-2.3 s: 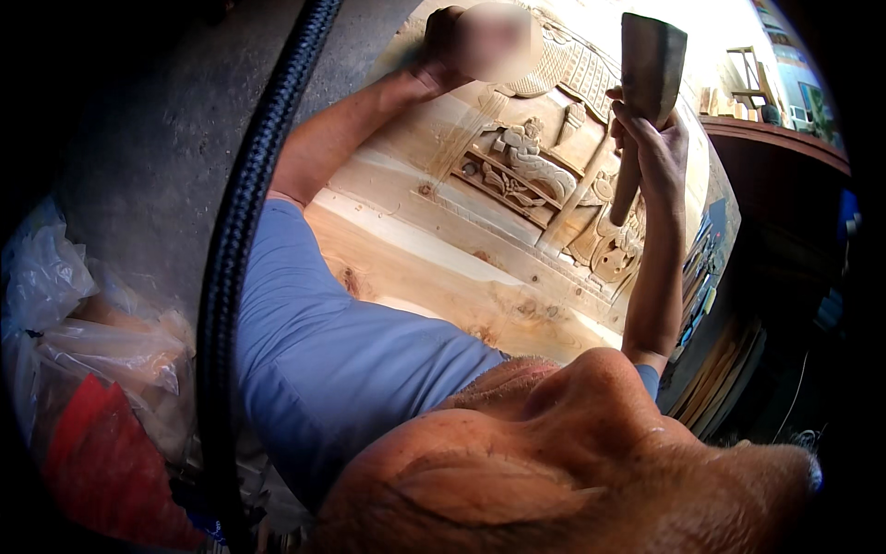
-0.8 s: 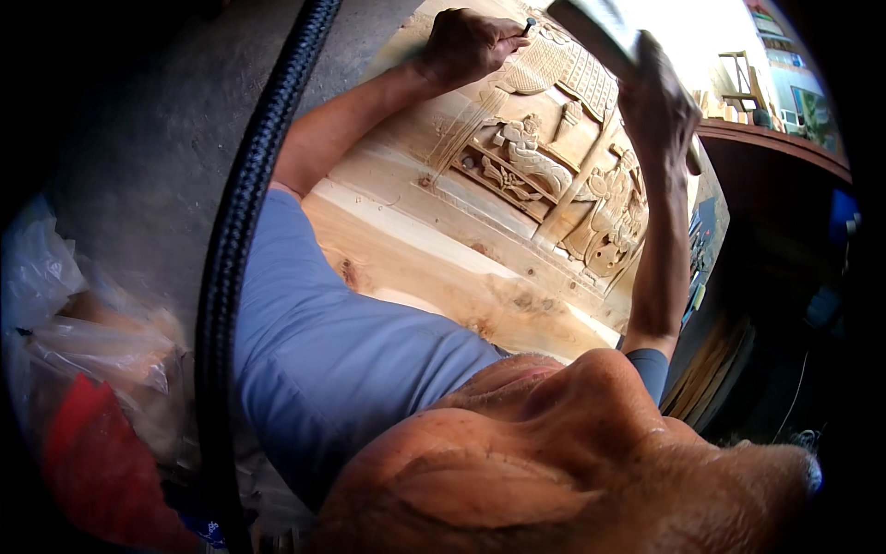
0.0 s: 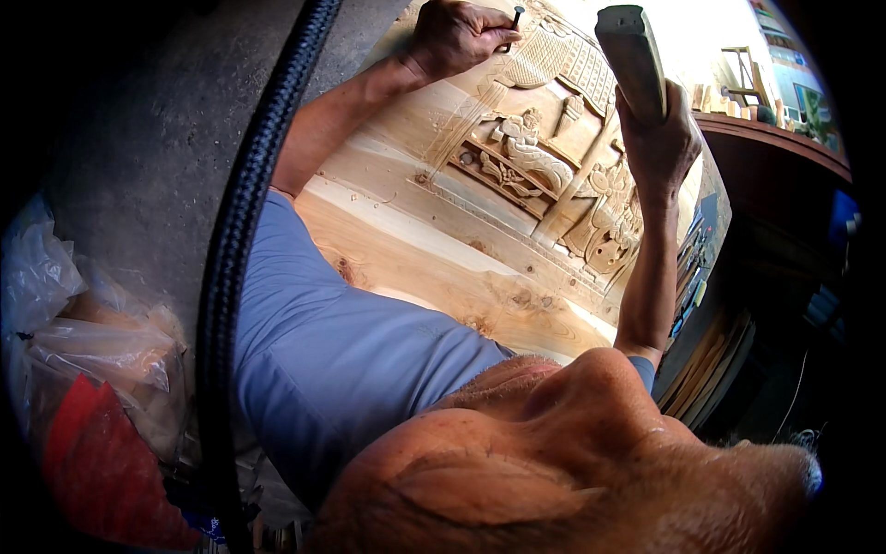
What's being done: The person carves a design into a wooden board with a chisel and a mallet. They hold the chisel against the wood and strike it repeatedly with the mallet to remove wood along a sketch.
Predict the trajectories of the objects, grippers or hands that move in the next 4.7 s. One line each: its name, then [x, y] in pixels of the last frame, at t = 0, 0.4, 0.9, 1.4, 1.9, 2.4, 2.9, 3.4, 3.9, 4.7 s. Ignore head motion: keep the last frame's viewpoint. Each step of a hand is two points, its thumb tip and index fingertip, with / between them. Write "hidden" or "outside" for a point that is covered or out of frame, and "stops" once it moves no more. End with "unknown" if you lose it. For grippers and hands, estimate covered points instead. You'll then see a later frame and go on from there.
wooden mallet: [640, 80] [703, 91] [662, 87] [655, 114] [689, 77] [648, 73] [628, 114] [611, 92] [601, 80] [610, 161]
small metal chisel: [515, 21] [520, 31] hidden hidden hidden hidden hidden hidden [508, 42] [474, 48]
left hand: [515, 33]/[515, 25] [509, 45]/[504, 35] [507, 34]/[509, 23] [498, 46]/[498, 40] [501, 49]/[498, 40] [499, 44]/[501, 35] [492, 52]/[489, 46] [489, 58]/[485, 52] [498, 60]/[495, 49] [481, 62]/[478, 59]
right hand: [618, 92]/[651, 85] [632, 65]/[652, 68] [639, 100]/[676, 90] [612, 122]/[635, 112] [621, 73]/[666, 76] [640, 100]/[672, 92] [608, 133]/[651, 110] [592, 113]/[632, 91] [618, 92]/[624, 93] [585, 182]/[608, 170]

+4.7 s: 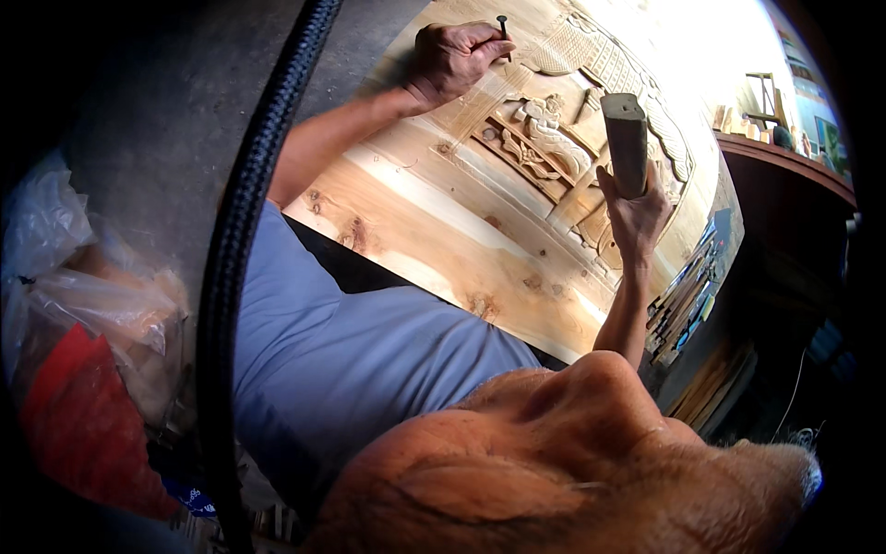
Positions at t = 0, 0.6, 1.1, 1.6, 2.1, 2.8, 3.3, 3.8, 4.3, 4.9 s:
wooden mallet: [627, 152] [613, 106] [638, 67] [536, 234] [495, 242] [492, 232] [490, 235] [499, 240] [503, 240] [505, 235]
small metal chisel: [504, 33] [513, 40] [520, 46] [491, 35] [482, 34] [470, 30] [466, 25] [452, 24] [481, 47] [487, 51]
left hand: [510, 46]/[507, 44] [514, 55]/[509, 49] [514, 60]/[509, 50] [498, 42]/[497, 41] [492, 38]/[491, 38] [480, 34]/[476, 37] [476, 29]/[470, 31] [462, 29]/[461, 35] [486, 57]/[486, 47] [492, 63]/[489, 51]
right hand: [602, 171]/[624, 161] [604, 122]/[633, 109] [658, 96]/[665, 94] [518, 252]/[554, 235] [488, 266]/[518, 224] [481, 253]/[510, 219] [487, 250]/[516, 219] [497, 262]/[523, 223] [500, 263]/[528, 221] [503, 262]/[531, 219]

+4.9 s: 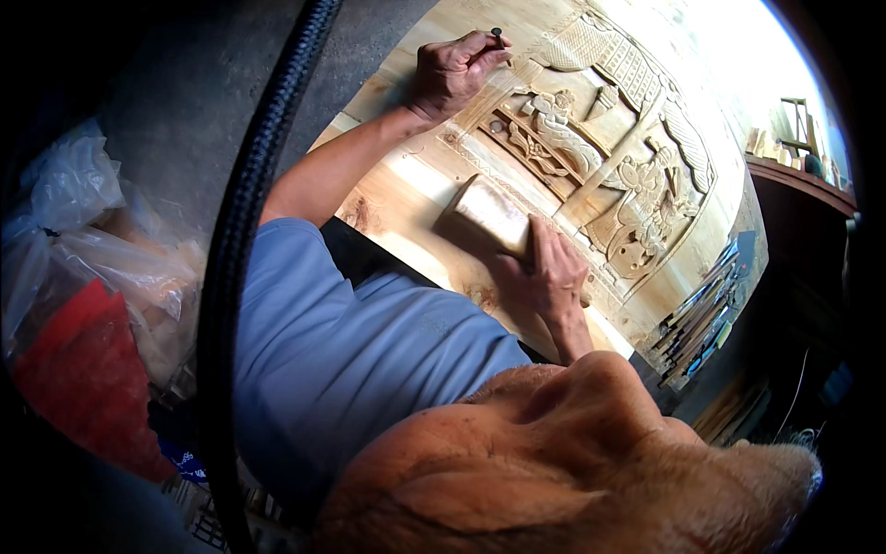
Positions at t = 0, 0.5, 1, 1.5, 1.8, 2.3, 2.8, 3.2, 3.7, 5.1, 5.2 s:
wooden mallet: [509, 229] [648, 182] [595, 80] [612, 63] [699, 162] [641, 242] [641, 229] [646, 216] [616, 106] [521, 240] [494, 234]
small metal chisel: [500, 43] [505, 45] [510, 51] [514, 49] [499, 42] [488, 47] [493, 50] [498, 55] [502, 55] [475, 31] [475, 37]
left hand: [504, 55]/[502, 44] [508, 57]/[505, 47] [504, 65]/[505, 53] [512, 64]/[512, 57] [502, 54]/[501, 45] [493, 57]/[494, 54] [497, 62]/[496, 55] [497, 66]/[499, 59] [502, 70]/[500, 60] [482, 44]/[486, 36] [486, 46]/[488, 44]
right hand: [506, 255]/[537, 213] [610, 200]/[604, 153] [599, 69]/[612, 54] [627, 58]/[635, 37] [639, 135]/[681, 131] [600, 222]/[630, 201] [586, 220]/[620, 198] [590, 209]/[619, 188] [593, 126]/[636, 90] [527, 225]/[547, 198] [524, 223]/[531, 194]

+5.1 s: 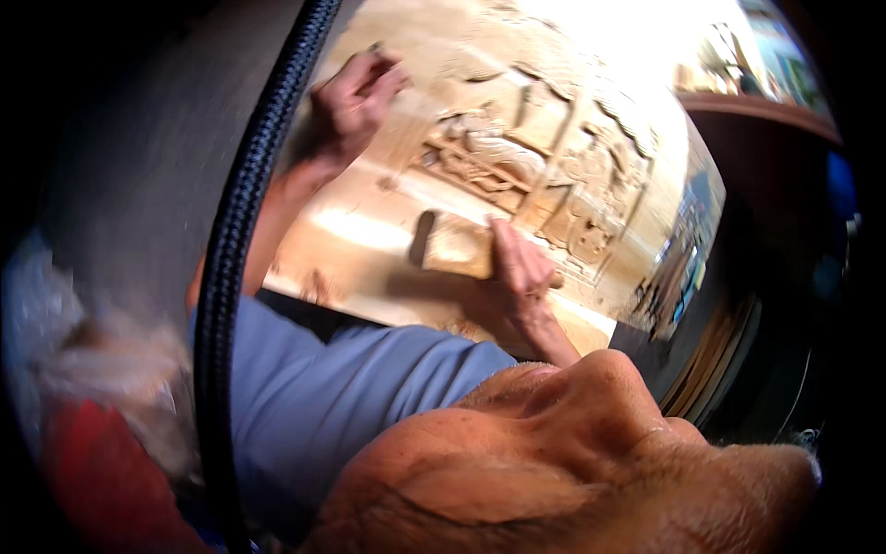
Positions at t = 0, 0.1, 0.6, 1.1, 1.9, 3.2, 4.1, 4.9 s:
wooden mallet: [479, 252] [451, 254] [439, 245] [444, 252] [444, 252] [444, 252] [470, 244] [585, 130]
small metal chisel: [383, 60] [385, 67] [392, 78] [478, 251] hidden hidden hidden hidden
small metal chisel: hidden hidden hidden hidden hidden [492, 248] [372, 98] [388, 107]
left hand: [393, 72]/[396, 62] [399, 74]/[401, 72] [401, 83]/[401, 74] [460, 229]/[489, 234] [395, 73]/[394, 55] [489, 251]/[500, 235] [387, 108]/[388, 104] [402, 120]/[396, 112]
right hand: [482, 246]/[497, 217] [479, 244]/[480, 217] [452, 268]/[475, 228] [464, 252]/[489, 237] [691, 201]/[685, 204] [497, 249]/[516, 255] [476, 280]/[487, 231] [535, 180]/[552, 148]

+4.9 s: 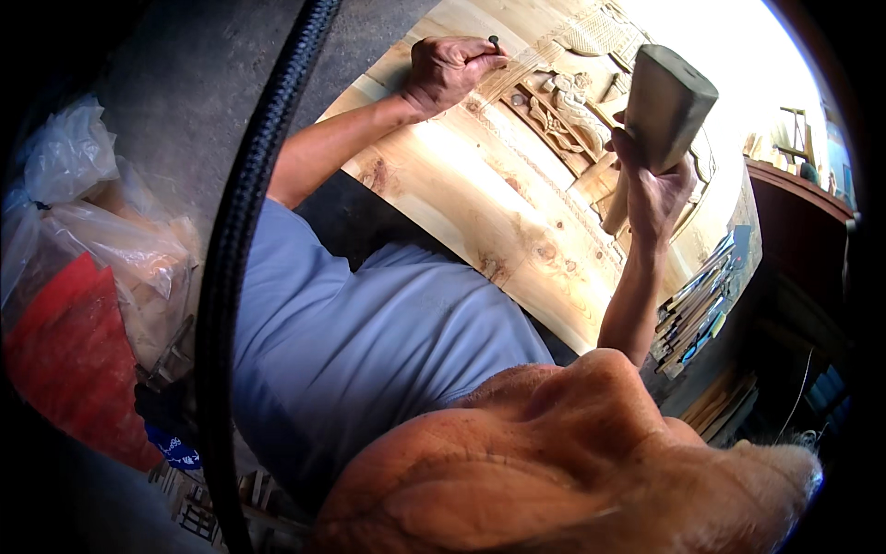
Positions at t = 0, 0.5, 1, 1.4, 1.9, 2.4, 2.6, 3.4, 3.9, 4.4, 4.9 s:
wooden mallet: [658, 125] [589, 73] [575, 53] [614, 46] [597, 65] [651, 76] [640, 75] [694, 65] [604, 49] [660, 97] [634, 82]
small metal chisel: [496, 47] [500, 53] [504, 56] [507, 55] [506, 55] [507, 33] [514, 41] [515, 42] [519, 44] [478, 42] [492, 54]
left hand: [505, 61]/[500, 55] [503, 65]/[497, 59] [504, 69]/[492, 62] [508, 69]/[500, 57] [502, 64]/[501, 56] [513, 43]/[509, 37] [510, 48]/[506, 50] [512, 52]/[504, 48] [515, 56]/[511, 54] [483, 48]/[485, 41] [493, 70]/[489, 64]
right hand: [611, 136]/[629, 120] [603, 83]/[612, 37] [589, 59]/[589, 11] [593, 48]/[607, 7] [607, 50]/[578, 10] [615, 90]/[646, 66] [605, 89]/[636, 66] [647, 54]/[691, 49] [598, 56]/[620, 30] [615, 106]/[636, 94] [589, 106]/[618, 83]

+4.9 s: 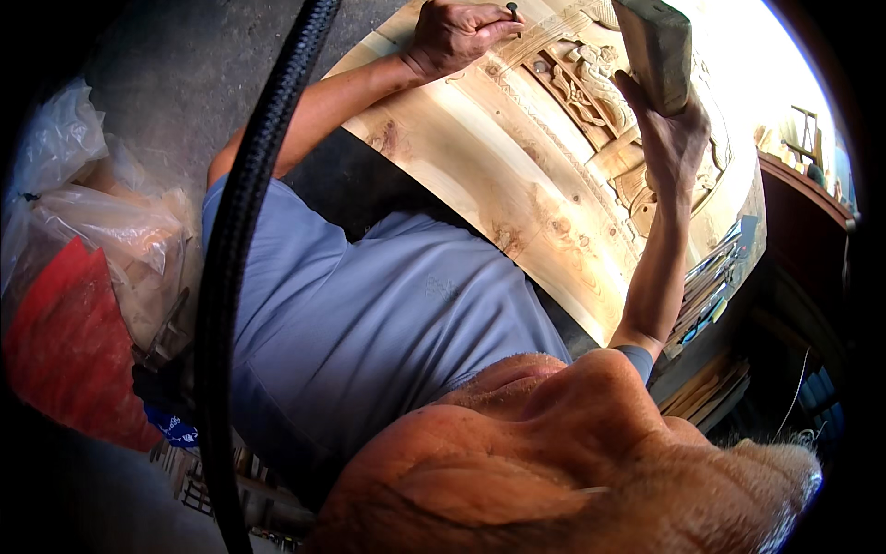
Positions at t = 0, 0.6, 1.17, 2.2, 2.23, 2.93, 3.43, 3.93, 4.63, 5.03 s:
wooden mallet: [660, 62] [624, 52] [621, 46] [593, 56] [591, 53] [687, 76] [610, 56] [635, 70] [611, 52] [610, 57]
small metal chisel: [515, 18] [519, 29] [528, 34] hidden hidden [523, 27] [521, 27] [498, 23] [509, 31] [515, 34]
right hand: [618, 80]/[647, 61] [609, 64]/[649, 38] [631, 50]/[645, 8] [611, 52]/[609, 8] [616, 54]/[617, 9] [630, 53]/[686, 43] [622, 51]/[620, 10] [641, 94]/[664, 58] [625, 75]/[647, 36] [619, 48]/[622, 7]

